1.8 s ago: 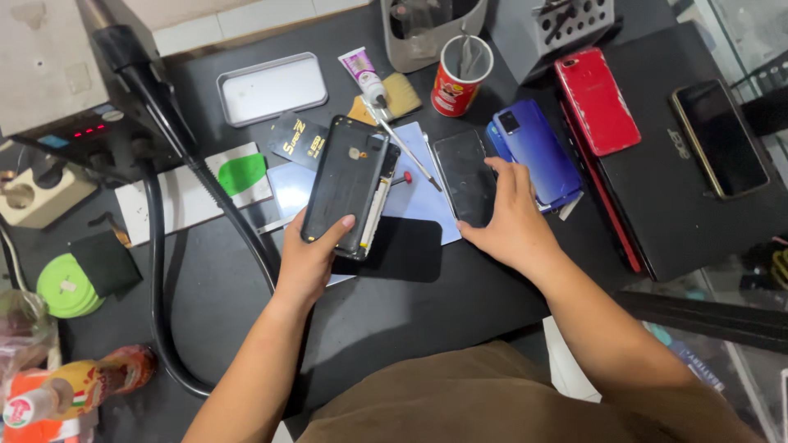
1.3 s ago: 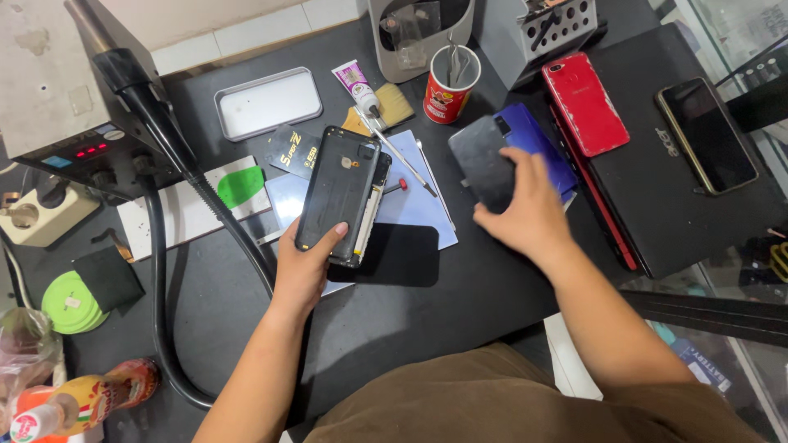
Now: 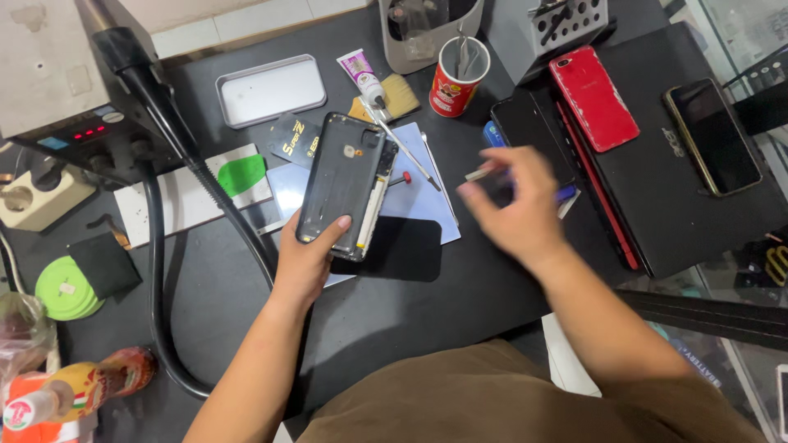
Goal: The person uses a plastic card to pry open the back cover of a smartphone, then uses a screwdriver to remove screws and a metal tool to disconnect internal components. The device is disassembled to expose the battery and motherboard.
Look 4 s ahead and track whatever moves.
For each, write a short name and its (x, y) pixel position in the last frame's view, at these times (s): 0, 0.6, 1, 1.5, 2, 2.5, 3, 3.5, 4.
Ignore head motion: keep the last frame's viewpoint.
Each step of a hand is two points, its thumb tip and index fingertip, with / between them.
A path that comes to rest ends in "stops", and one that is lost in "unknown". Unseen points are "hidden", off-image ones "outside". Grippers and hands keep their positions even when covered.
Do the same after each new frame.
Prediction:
opened smartphone with exposed battery: (372, 207) (318, 194) (320, 195) (321, 197) (326, 198) (329, 211) (370, 260) (368, 253) (354, 248)
black phone back cover: (341, 181) (381, 153) (453, 167) (443, 173) (446, 174) (411, 238) stops
red-capped precision screwdriver: (398, 181) (398, 181) (398, 181) (398, 181) (398, 181) (398, 181) (398, 181) (382, 186) (401, 178)
silver metal tweezers: (273, 226) (273, 226) (273, 226) (273, 226) (273, 226) (273, 226) (273, 226) (273, 226) (289, 217)
left hand: (345, 221)/(339, 198) (310, 212)/(304, 191) (307, 211)/(304, 192) (313, 214)/(304, 194) (316, 217)/(309, 197) (343, 233)/(330, 187) (366, 301)/(362, 234) (368, 284)/(359, 236) (350, 279)/(340, 234)
right hand: (468, 192)/(489, 159) (406, 159)/(407, 133) (465, 177)/(479, 149) (457, 198)/(453, 175) (449, 201)/(459, 170) (338, 259)/(337, 183) (389, 279)/(370, 234) (379, 209)/(377, 188) (391, 190)/(393, 184)

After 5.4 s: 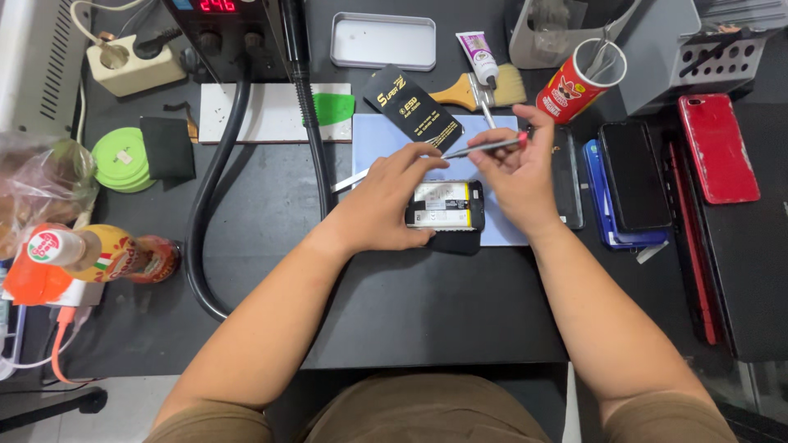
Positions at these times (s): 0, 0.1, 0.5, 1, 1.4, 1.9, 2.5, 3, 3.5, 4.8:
red-capped precision screwdriver: (485, 146) (490, 142) (491, 146) (482, 154) (481, 156) (506, 150) (505, 157) (509, 158) (504, 159) (490, 169)
left hand: (425, 234)/(445, 166) (432, 236)/(443, 164) (431, 196)/(424, 169) (425, 182)/(422, 178) (423, 180)/(424, 177) (442, 235)/(436, 172) (435, 245)/(443, 203) (434, 246)/(438, 195) stops
right hand: (475, 158)/(514, 111) (482, 151)/(521, 115) (485, 145)/(525, 111) (472, 161)/(510, 119) (470, 165)/(504, 128) (492, 149)/(540, 120) (490, 152)/(519, 125) (502, 143)/(538, 116) (495, 145)/(526, 117) (471, 168)/(492, 147)

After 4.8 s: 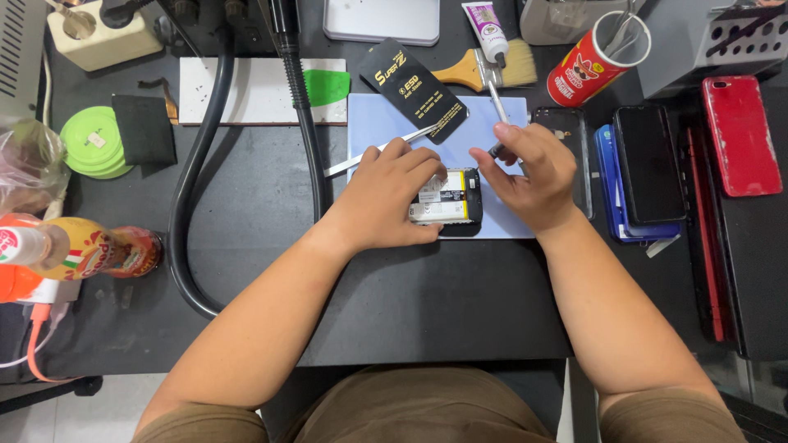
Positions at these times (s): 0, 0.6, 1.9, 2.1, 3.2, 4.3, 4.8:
red-capped precision screwdriver: (496, 150) (495, 144) (494, 139) (492, 144) (499, 132) (518, 126) (506, 133)
right hand: (475, 149)/(501, 127) (483, 148)/(501, 118) (489, 146)/(507, 118) (493, 143)/(510, 112) (494, 140)/(522, 100) (506, 130)/(558, 88) (497, 137)/(523, 130)

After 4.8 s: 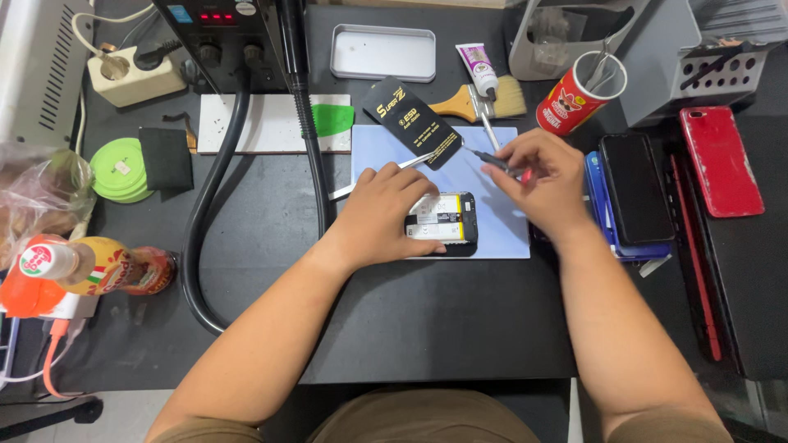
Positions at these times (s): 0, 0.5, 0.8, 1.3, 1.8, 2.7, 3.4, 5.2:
red-capped precision screwdriver: (497, 162) (504, 189) (512, 192) (506, 190) (494, 191) (485, 173) (500, 180) (496, 186)
left hand: (436, 252)/(431, 197) (440, 251)/(429, 196) (439, 252)/(428, 197) (440, 251)/(430, 197) (441, 223)/(432, 198) (440, 208)/(428, 202) (443, 230)/(429, 203) (463, 256)/(441, 244)
right hand: (489, 166)/(512, 159) (511, 202)/(505, 183) (510, 205)/(502, 190) (509, 201)/(502, 186) (498, 198)/(487, 186) (475, 189)/(514, 138) (487, 181)/(522, 148) (507, 176)/(515, 161)

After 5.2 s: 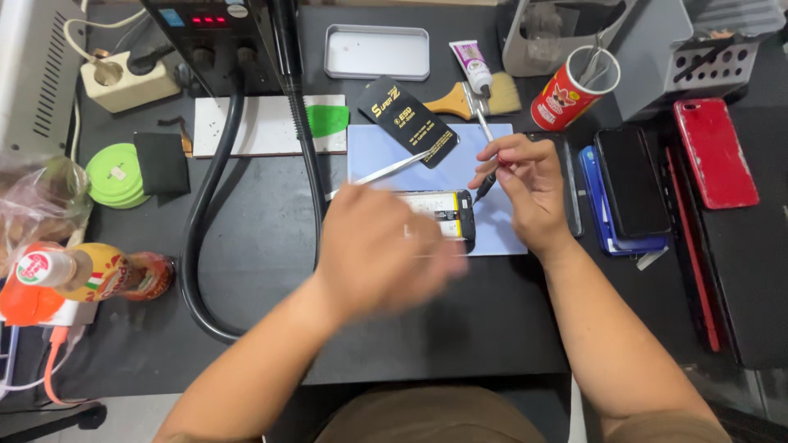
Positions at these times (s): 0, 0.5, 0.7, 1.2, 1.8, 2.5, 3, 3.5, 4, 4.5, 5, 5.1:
opened smartphone with exposed battery: (431, 212) (431, 212) (431, 212) (431, 212) (435, 215) (440, 211) (441, 215) (439, 219) (437, 227) (438, 216) stops
red-capped precision screwdriver: (489, 181) (484, 181) (484, 182) (477, 182) (491, 179) (493, 175) (484, 169) (493, 160) (489, 166) (500, 203) stops
right hand: (500, 171)/(507, 155) (495, 171)/(503, 154) (494, 173)/(502, 156) (478, 177)/(495, 155) (493, 171)/(513, 150) (484, 182)/(505, 152) (474, 184)/(490, 141) (477, 177)/(517, 127) (476, 178)/(517, 135) (502, 215)/(504, 195) (507, 212)/(501, 197) (507, 211)/(502, 196)

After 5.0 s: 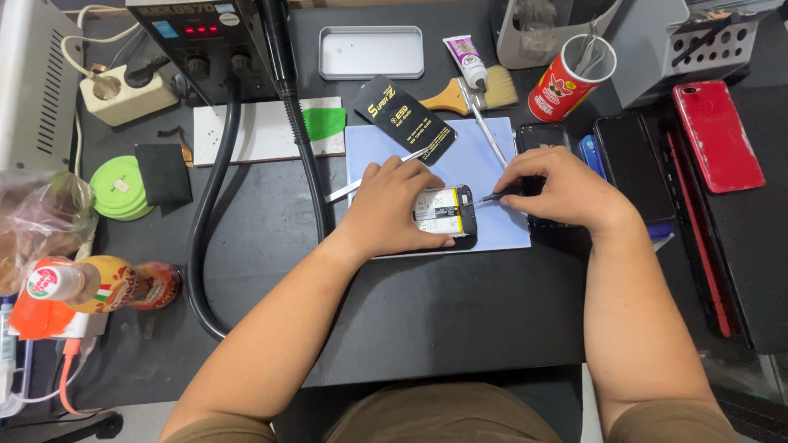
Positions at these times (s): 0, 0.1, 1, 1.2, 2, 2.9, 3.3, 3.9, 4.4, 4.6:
opened smartphone with exposed battery: (432, 212) (432, 212) (426, 197) (424, 197) (421, 195) hidden hidden (422, 196) stops
red-capped precision screwdriver: (500, 194) (499, 194) (514, 141) (494, 151) (473, 178) stops
left hand: (446, 247)/(436, 192) (445, 246)/(436, 192) (437, 227)/(424, 171) (435, 227)/(423, 171) (432, 222)/(420, 169) unknown
right hand: (506, 205)/(500, 191) (506, 204)/(500, 189) (507, 151)/(511, 132) (489, 160)/(522, 119) (468, 195)/(485, 160) (484, 173)/(500, 150) stops

